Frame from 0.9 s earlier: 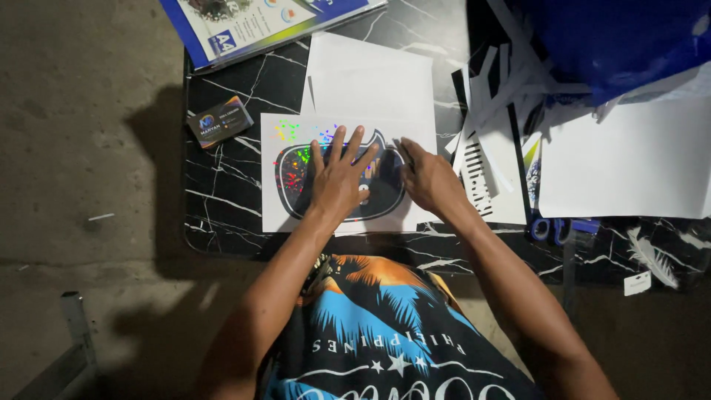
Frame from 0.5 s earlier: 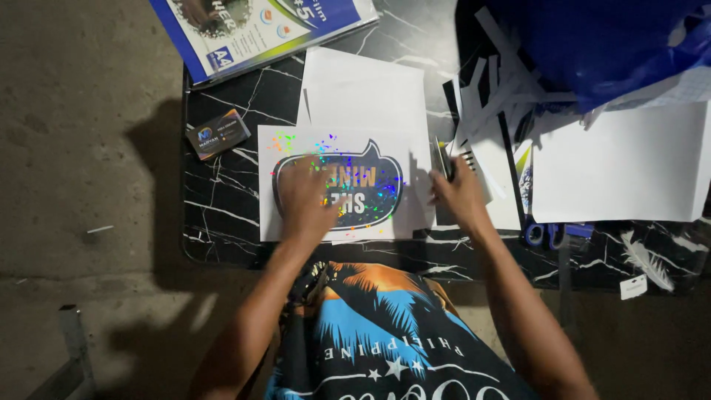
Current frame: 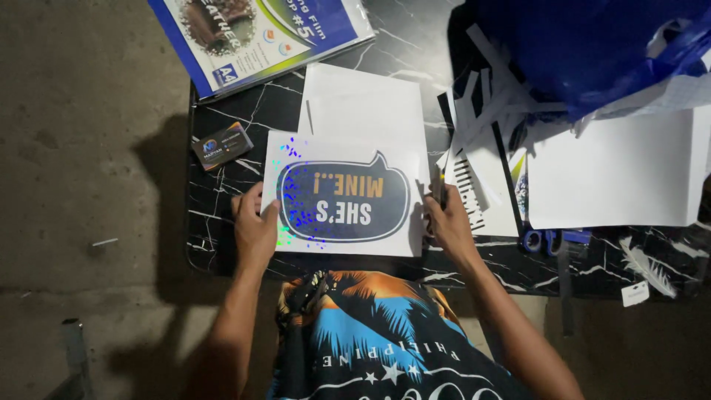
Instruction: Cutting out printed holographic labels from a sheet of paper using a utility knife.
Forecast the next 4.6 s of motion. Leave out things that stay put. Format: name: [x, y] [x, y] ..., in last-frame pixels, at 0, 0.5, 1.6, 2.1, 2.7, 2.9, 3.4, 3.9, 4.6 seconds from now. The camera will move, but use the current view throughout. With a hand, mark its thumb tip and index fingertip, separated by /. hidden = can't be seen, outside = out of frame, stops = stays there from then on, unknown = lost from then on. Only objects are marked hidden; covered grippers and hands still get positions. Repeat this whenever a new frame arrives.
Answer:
holographic speech-bubble label sheet: [343, 194] [356, 170] [352, 150] stops
utility knife: [440, 191] [413, 226] [419, 204] [414, 194] [415, 192] stops
left hand: [278, 204]/[262, 185] [321, 118]/[324, 90] [369, 206]/[383, 164] [370, 205]/[384, 163] [372, 204]/[396, 160] stops
right hand: [427, 199]/[433, 193] [403, 238]/[405, 231] [419, 218]/[424, 188] [418, 215]/[418, 183] [420, 212]/[417, 179] stops

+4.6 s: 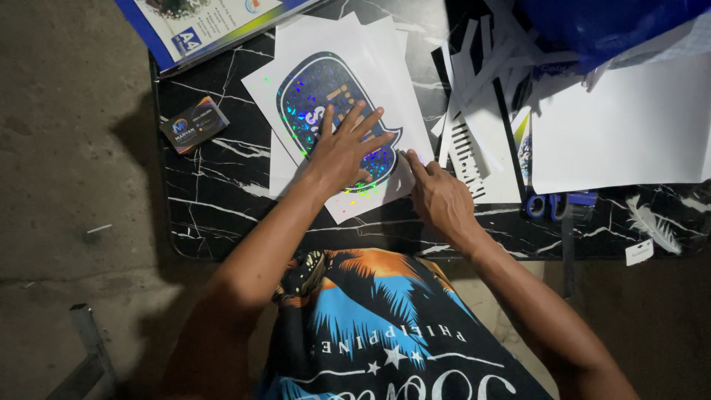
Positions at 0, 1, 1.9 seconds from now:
holographic speech-bubble label sheet: [337, 119] [336, 120] [336, 141]
left hand: [365, 182]/[391, 136] [370, 180]/[390, 134] [380, 182]/[382, 132]
right hand: [417, 186]/[411, 150] [417, 187]/[414, 149] [428, 176]/[415, 144]

